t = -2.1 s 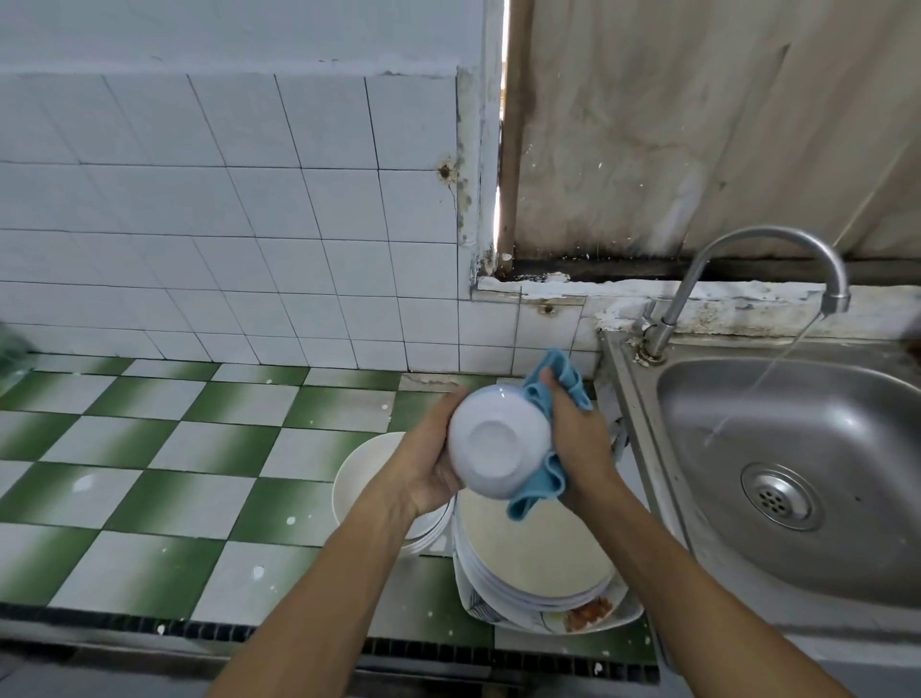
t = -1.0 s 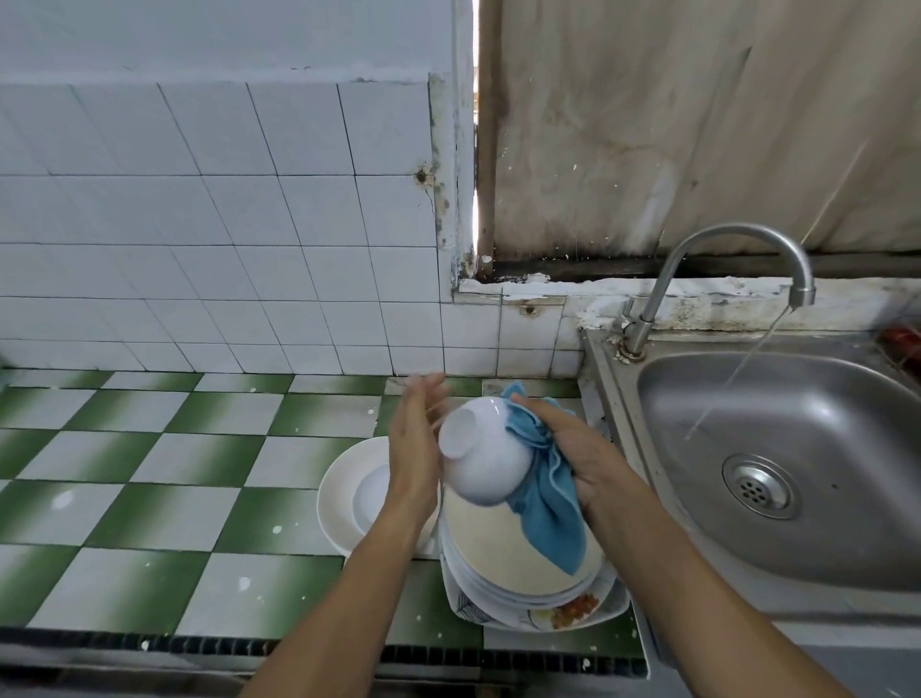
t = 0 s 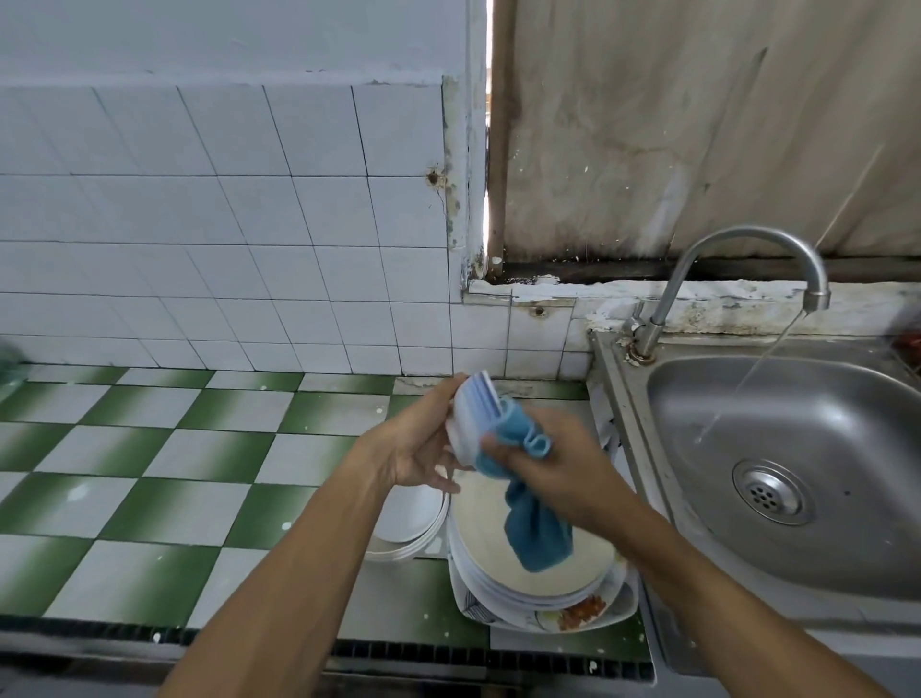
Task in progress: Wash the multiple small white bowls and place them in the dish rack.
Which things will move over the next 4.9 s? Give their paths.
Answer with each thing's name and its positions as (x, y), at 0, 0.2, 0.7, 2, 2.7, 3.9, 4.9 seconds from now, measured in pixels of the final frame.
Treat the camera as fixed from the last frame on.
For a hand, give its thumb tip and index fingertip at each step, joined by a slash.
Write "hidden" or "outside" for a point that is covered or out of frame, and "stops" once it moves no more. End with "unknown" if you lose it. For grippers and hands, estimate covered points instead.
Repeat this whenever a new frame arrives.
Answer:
small white bowl with blue rim: (473, 420) (507, 427) hidden (502, 471) (513, 433) outside outside
blue cloth: (527, 486) (560, 461) (516, 437) (510, 424) (545, 469) outside outside
left hand: (464, 378)/(489, 424) (476, 383)/(490, 391) (468, 409)/(497, 413) (492, 375)/(512, 404) (468, 399)/(480, 410) outside outside
right hand: (480, 443)/(490, 447) (554, 364)/(541, 394) (459, 429)/(458, 387) (475, 371)/(475, 388) (558, 378)/(541, 405) outside outside

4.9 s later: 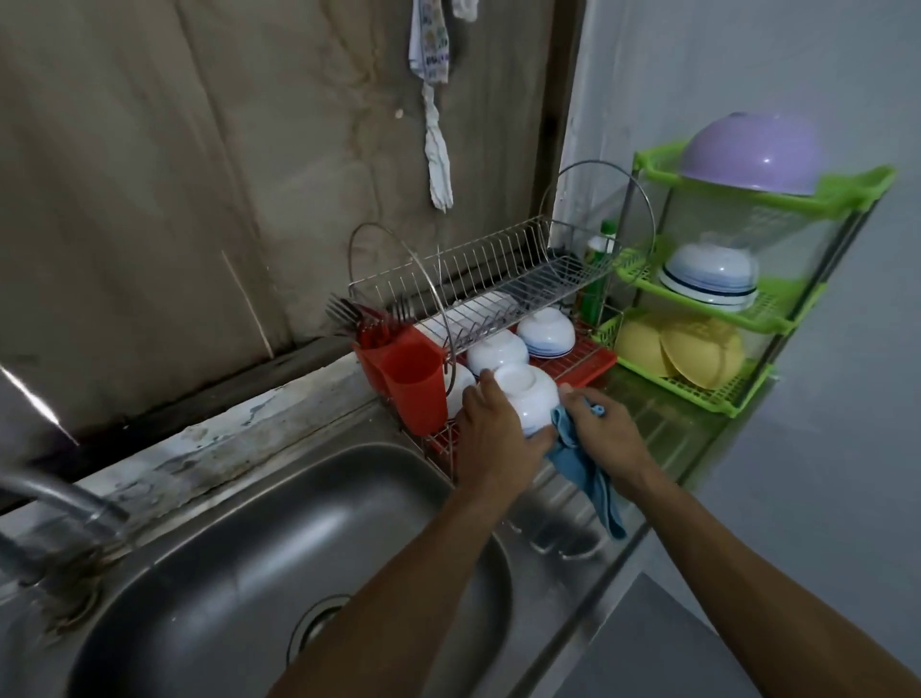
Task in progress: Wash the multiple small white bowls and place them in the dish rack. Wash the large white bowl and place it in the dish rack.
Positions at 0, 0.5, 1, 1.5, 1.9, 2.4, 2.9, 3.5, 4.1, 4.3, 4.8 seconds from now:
small white bowl with blue rim: (524, 399) (510, 350) (501, 368) (503, 370) (503, 370) hidden hidden hidden hidden hidden hidden
blue cloth: (581, 463) (572, 410) (568, 413) (580, 435) (487, 578) outside outside outside outside outside outside
left hand: (555, 429)/(486, 369) (527, 378)/(475, 347) (527, 382)/(463, 347) (525, 414)/(519, 386) (396, 546)/(406, 539) outside outside outside outside outside outside
right hand: (564, 389)/(553, 410) (526, 358)/(519, 351) (528, 370)/(519, 378) (528, 392)/(527, 411) (422, 530)/(423, 554) outside outside outside outside outside outside

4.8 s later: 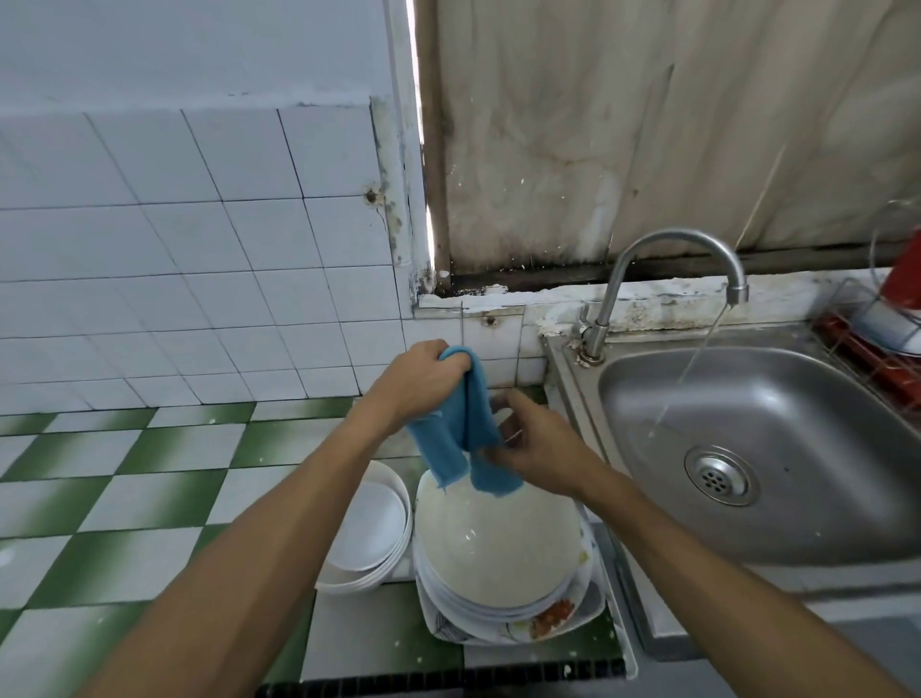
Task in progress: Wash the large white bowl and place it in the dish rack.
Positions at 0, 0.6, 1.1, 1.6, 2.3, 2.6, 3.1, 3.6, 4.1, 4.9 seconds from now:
small white bowl with blue rim: (367, 524) (367, 524) (367, 524) (367, 524) (367, 524) (367, 524) (367, 524) (361, 521) (357, 516) (419, 502)
blue cloth: (463, 425) (477, 406) (497, 421) (506, 418) (489, 432) (483, 446) (446, 470) (438, 502) (451, 497) (401, 433)
left hand: (462, 356)/(457, 375) (441, 330)/(489, 368) (436, 342)/(493, 377) (457, 361)/(444, 350) (474, 400)/(453, 430) (480, 390)/(492, 439) (431, 448)/(435, 471) (393, 571)/(376, 548) (313, 480)/(342, 489) (404, 429)/(418, 444)
right hand: (481, 451)/(487, 417) (511, 369)/(504, 387) (526, 379)/(526, 384) (550, 364)/(545, 333) (518, 400)/(530, 410) (487, 404)/(478, 429) (458, 466)/(435, 426) (456, 499)/(432, 493) (464, 498)/(453, 474) (411, 422)/(391, 394)

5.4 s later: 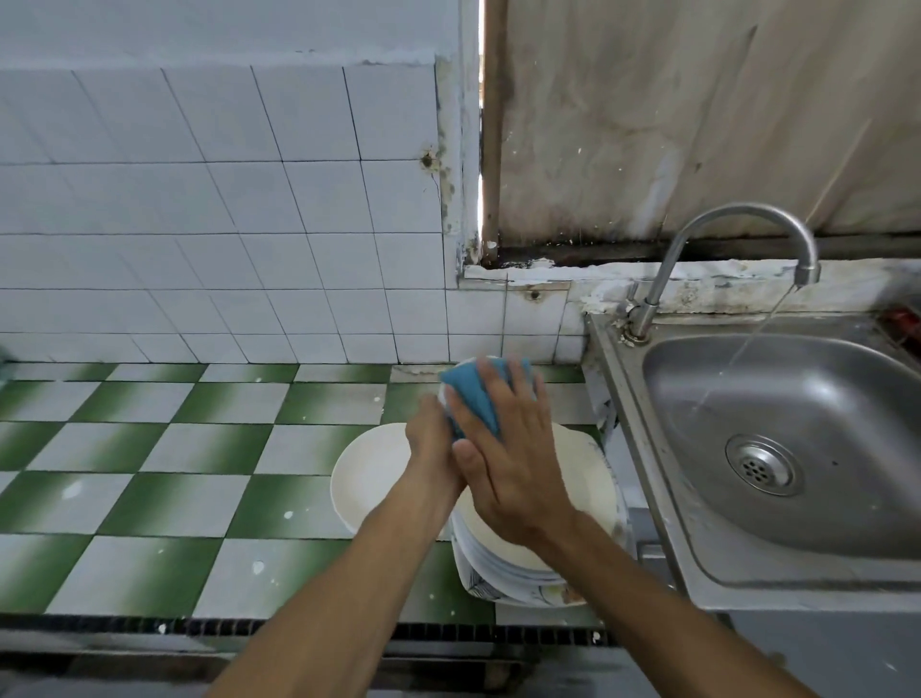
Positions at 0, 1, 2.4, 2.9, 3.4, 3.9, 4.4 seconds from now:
small white bowl with blue rim: (468, 403) (523, 418) (516, 419) (532, 428) (547, 404) (549, 443) (543, 456)
blue cloth: (481, 391) (524, 419) (521, 447) (577, 405) (499, 417) (570, 384) (520, 370)
left hand: (449, 395)/(468, 394) (527, 361)/(552, 416) (498, 376)/(526, 420) (496, 374)/(520, 408) (464, 392)/(482, 389) (517, 392)/(536, 406) (536, 376)/(550, 387)
right hand: (465, 430)/(453, 384) (521, 421)/(499, 396) (526, 417)/(507, 399) (527, 405)/(523, 399) (476, 454)/(475, 420) (587, 376)/(567, 365) (522, 379)/(512, 358)

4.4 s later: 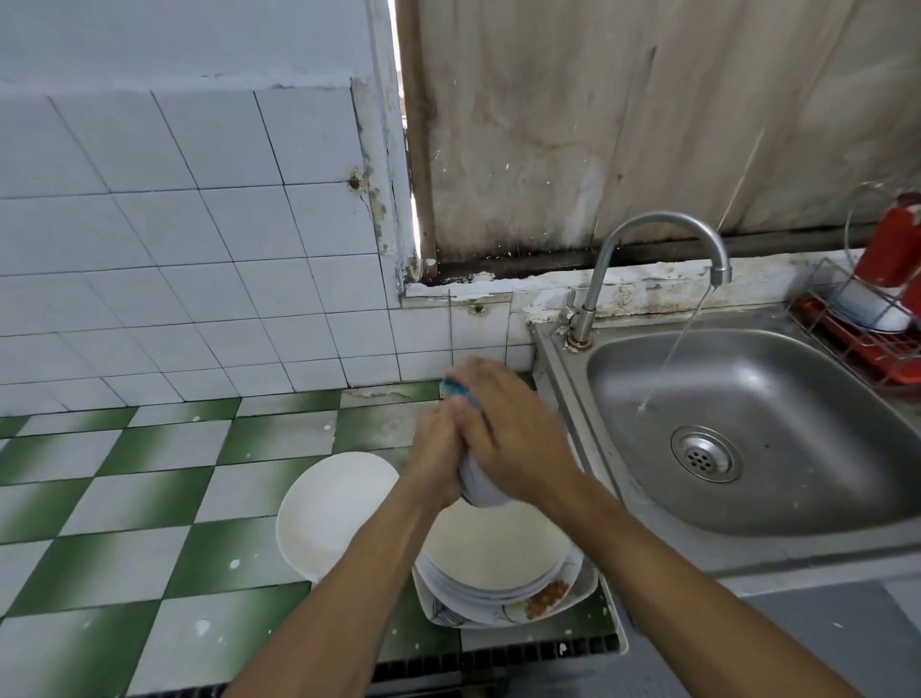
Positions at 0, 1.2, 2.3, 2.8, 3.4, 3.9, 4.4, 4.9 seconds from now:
small white bowl with blue rim: (484, 475) (671, 411) outside outside outside outside outside hidden
blue cloth: (456, 389) (714, 457) outside outside outside outside outside (710, 499)
left hand: (475, 392)/(490, 402) (715, 455)/(649, 377) outside outside outside outside outside/(913, 377) (625, 501)/(608, 497)
right hand: (457, 398)/(449, 377) (733, 377)/(698, 408) outside outside outside outside outside (688, 467)/(670, 482)

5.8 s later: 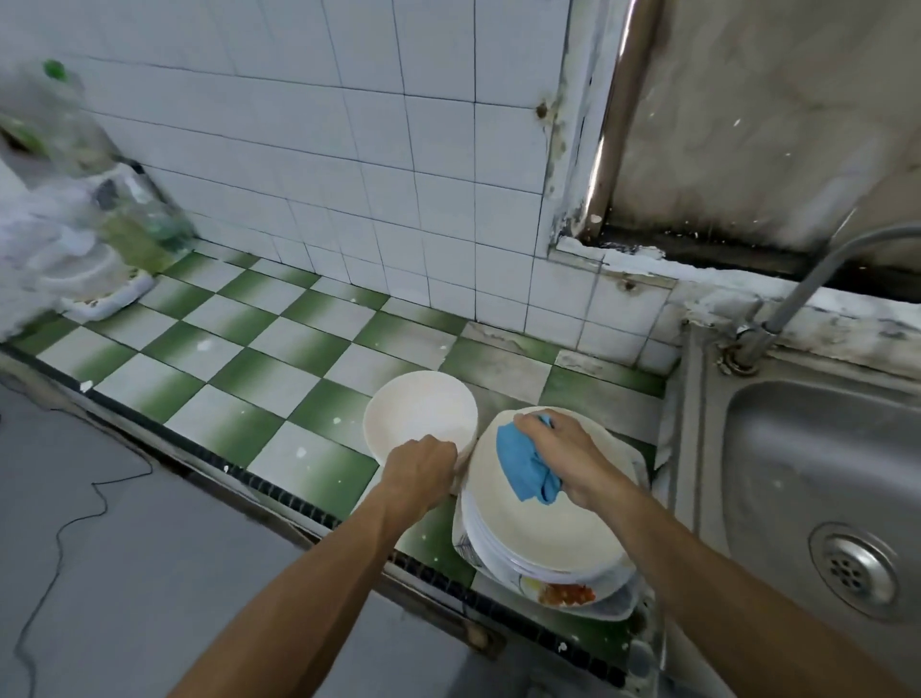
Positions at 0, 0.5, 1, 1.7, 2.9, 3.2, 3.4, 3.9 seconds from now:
large white bowl: (420, 419) (425, 421) (429, 424) (433, 415) (440, 377) (443, 382) (444, 359) (506, 408)
blue cloth: (527, 461) (512, 472) (474, 477) (470, 473) (485, 455) (505, 431) (488, 429) (466, 446)
left hand: (436, 469)/(436, 459) (465, 464)/(448, 455) (384, 414)/(371, 396) (382, 389)/(373, 377) (418, 381)/(416, 339) (419, 400)/(426, 345) (422, 361)/(412, 315) (466, 348)/(481, 354)
right hand: (517, 418)/(518, 434) (510, 429)/(511, 449) (450, 440)/(480, 446) (472, 435)/(478, 440) (481, 404)/(485, 420) (515, 412)/(493, 416) (496, 411)/(485, 409) (463, 458)/(460, 443)

